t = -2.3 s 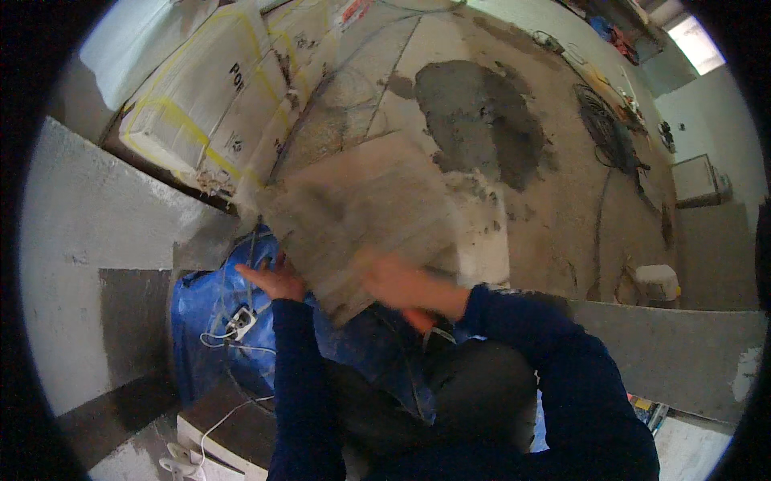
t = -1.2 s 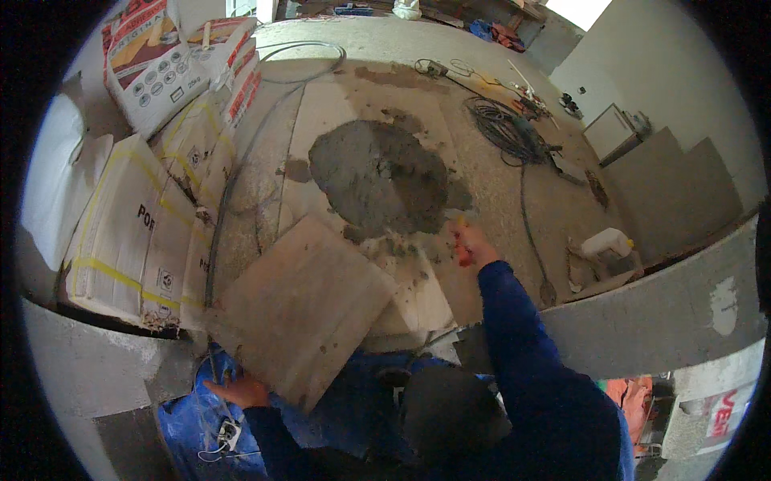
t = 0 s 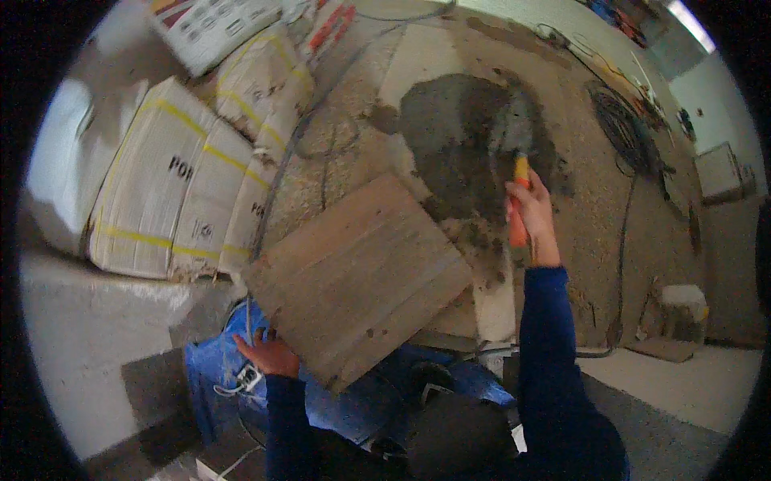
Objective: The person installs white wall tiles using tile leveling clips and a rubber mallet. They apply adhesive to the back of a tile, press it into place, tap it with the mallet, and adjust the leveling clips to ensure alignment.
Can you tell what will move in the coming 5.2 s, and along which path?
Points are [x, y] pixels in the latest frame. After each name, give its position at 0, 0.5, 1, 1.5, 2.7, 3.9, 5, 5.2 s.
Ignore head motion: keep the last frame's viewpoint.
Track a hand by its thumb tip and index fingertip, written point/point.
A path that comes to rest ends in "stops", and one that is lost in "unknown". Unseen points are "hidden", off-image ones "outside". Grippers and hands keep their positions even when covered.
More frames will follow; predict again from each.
orange-handled trowel: [520, 166] [404, 303] [489, 251] [451, 143] [494, 237] [435, 296] [453, 276] [453, 285]
left hand: [236, 336]/[264, 320] [239, 323]/[262, 310] [243, 323]/[266, 311] [242, 339]/[262, 330] [245, 329]/[264, 316] [251, 322]/[273, 313] stops
right hand: [509, 185]/[514, 169] [434, 329]/[417, 294] [482, 251]/[480, 251] [443, 134]/[443, 141] [483, 261]/[488, 242] [451, 332]/[447, 298] [448, 291]/[456, 273] [454, 313]/[459, 290]

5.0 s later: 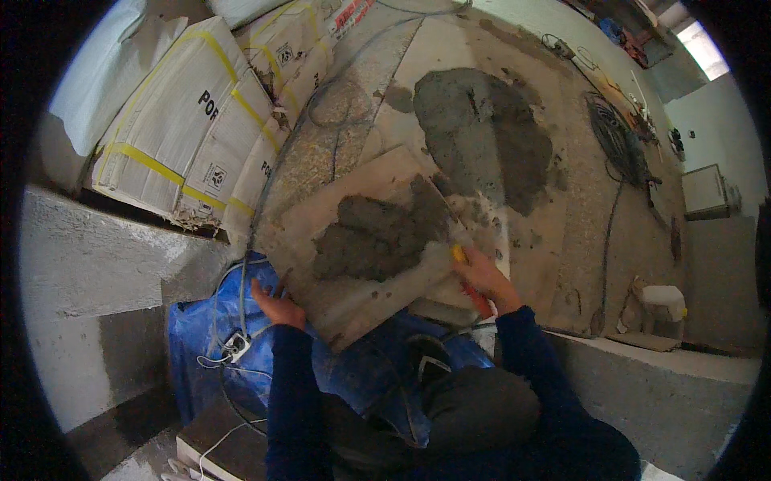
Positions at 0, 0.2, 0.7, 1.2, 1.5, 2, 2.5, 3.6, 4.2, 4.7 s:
square beige tile used as mortar board: [365, 245] [364, 251] [369, 253] [366, 246] [365, 248] [365, 248] [371, 246] outside outside [618, 480]
orange-handled trowel: [455, 249] [457, 256] [449, 306] [457, 274] [453, 266] [458, 260] [465, 231] outside outside outside
left hand: [253, 281]/[263, 276] [250, 282]/[265, 280] [276, 277]/[284, 266] [267, 282]/[272, 278] [294, 276]/[288, 257] [319, 280]/[308, 267] [273, 279]/[275, 281] outside outside [603, 475]/[576, 470]
right hand: [451, 262]/[457, 247] [457, 282]/[461, 261] [442, 320]/[451, 298] [446, 288]/[454, 271] [443, 279]/[450, 265] [451, 273]/[457, 259] [463, 252]/[466, 243] outside outside outside

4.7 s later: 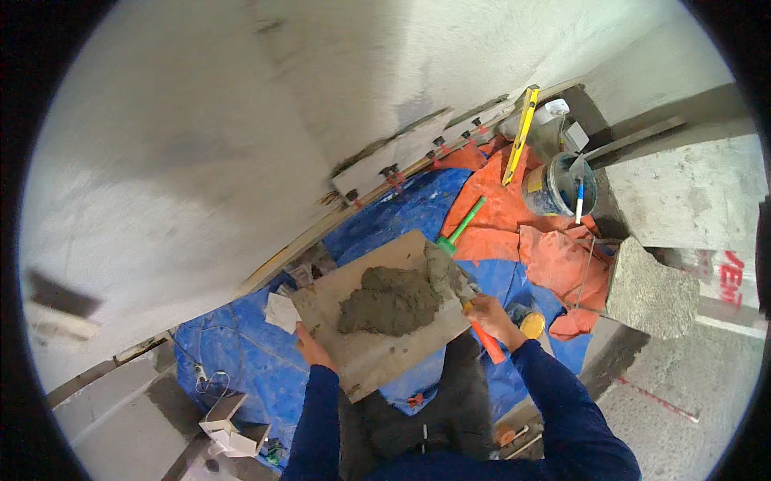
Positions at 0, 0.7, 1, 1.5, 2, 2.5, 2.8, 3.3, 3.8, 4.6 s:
square beige tile used as mortar board: [381, 313] [408, 225] stops
orange-handled trowel: [465, 307] [454, 218] [457, 214] [459, 220] [459, 220] [459, 220] [459, 220] [459, 220] [441, 232] [414, 255]
pointed trowel with blue and white handle: [579, 190] [579, 190] [579, 190] [579, 190] [579, 190] [580, 188] [590, 186] [499, 218] [477, 229] [446, 229]
green rubber mallet: [460, 227] [460, 227] [460, 227] [461, 247] [485, 255] [474, 263] stops
left hand: [297, 325]/[303, 326] [345, 243]/[344, 244] [343, 241]/[348, 240] [352, 248]/[356, 254] [332, 248]/[333, 251] [390, 211]/[387, 206] [424, 218]/[434, 217] [456, 225]/[436, 227] [442, 241]/[436, 243] [408, 266]/[400, 266]
right hand: [465, 315]/[466, 311] [453, 225]/[454, 220] [463, 218]/[460, 213] [484, 242]/[480, 236] [507, 249]/[503, 245] [576, 195]/[585, 192] [580, 192]/[588, 190] [492, 226]/[495, 224] [481, 239]/[479, 225] [452, 236]/[446, 221]

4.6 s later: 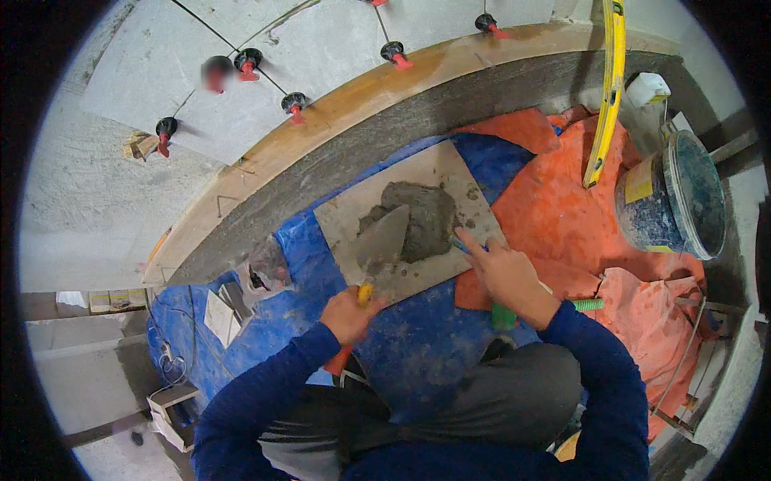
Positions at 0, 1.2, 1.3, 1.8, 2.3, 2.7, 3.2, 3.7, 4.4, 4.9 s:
orange-handled trowel: [367, 285] [350, 282] [339, 280] [333, 274] [329, 269] [304, 275] [619, 190] [684, 189] [669, 223] [669, 223]
pointed trowel with blue and white handle: [459, 243] [461, 236] [459, 241] [461, 251] [490, 283] [476, 258] [715, 234] [700, 222] [686, 234] [686, 234]
left hand: [373, 303]/[364, 298] [351, 299]/[331, 289] [344, 297]/[324, 289] [334, 295]/[319, 284] [336, 285]/[318, 276] [310, 299]/[292, 280] [632, 208]/[617, 229] [693, 176]/[675, 192] [643, 173]/[638, 167] [648, 188]/[644, 184]
right hand: [473, 260]/[463, 228] [467, 257]/[455, 225] [466, 268]/[454, 236] [472, 249]/[455, 243] [495, 314]/[489, 283] [484, 276]/[477, 248] [711, 234]/[703, 227] [704, 229]/[707, 221] stops

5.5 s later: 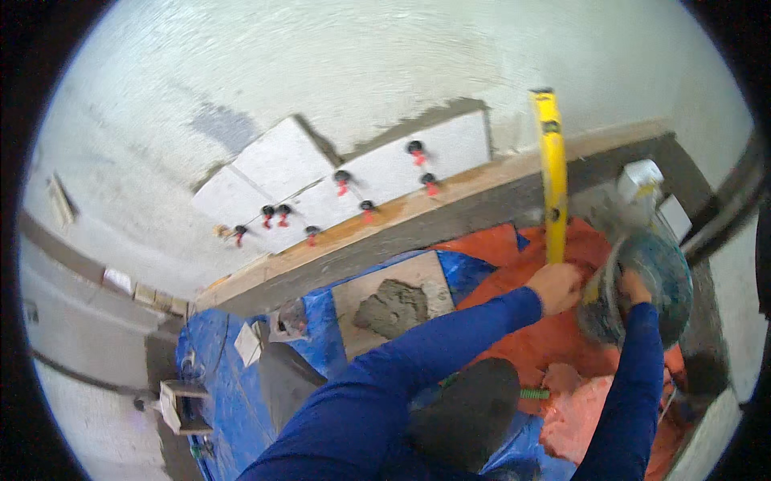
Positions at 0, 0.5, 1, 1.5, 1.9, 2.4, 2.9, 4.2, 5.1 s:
left hand: [573, 293]/[569, 287] [399, 362]/[397, 355] [383, 311]/[372, 313] [374, 315]/[377, 313] [366, 326]/[356, 322] [335, 321]/[328, 319] [370, 329]/[368, 325] [272, 353]/[267, 344] [304, 459]/[297, 450]
right hand: [618, 279]/[621, 271] [640, 277]/[642, 274] [545, 267]/[548, 261] [443, 298]/[448, 298] [567, 336]/[575, 329] [501, 390]/[506, 384] [509, 452]/[524, 448] [593, 316]/[595, 313] [630, 273]/[625, 273]

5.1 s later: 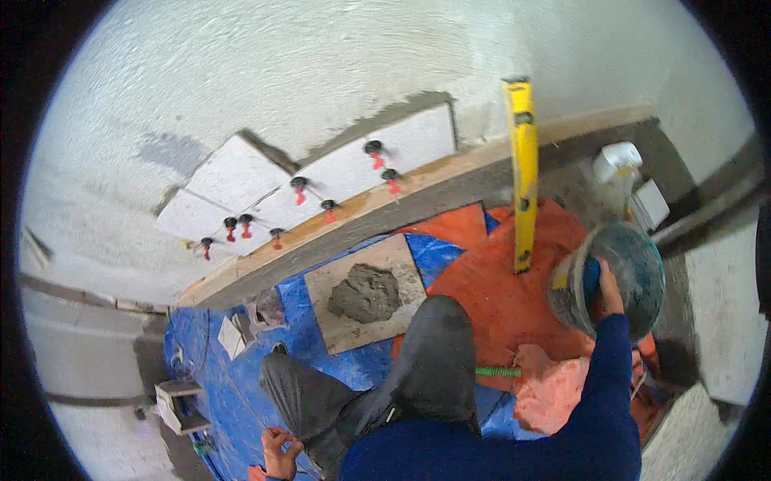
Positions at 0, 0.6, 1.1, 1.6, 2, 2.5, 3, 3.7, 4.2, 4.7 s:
blue sponge: [592, 279] [608, 263] [606, 275] [625, 273] [628, 283] [621, 282] [617, 289] [626, 282] [635, 261] [177, 228]
left hand: [299, 449]/[291, 442] [231, 404]/[229, 404] [143, 290]/[135, 285] [109, 206]/[75, 192] [105, 202]/[72, 193] unknown
right hand: [602, 260]/[597, 258] [607, 264]/[609, 251] [610, 267]/[610, 266] [628, 264]/[625, 260] [625, 284]/[633, 263] [636, 274]/[625, 282] [619, 276]/[621, 274] [620, 282]/[630, 274] [645, 241]/[653, 248] [193, 239]/[160, 220]

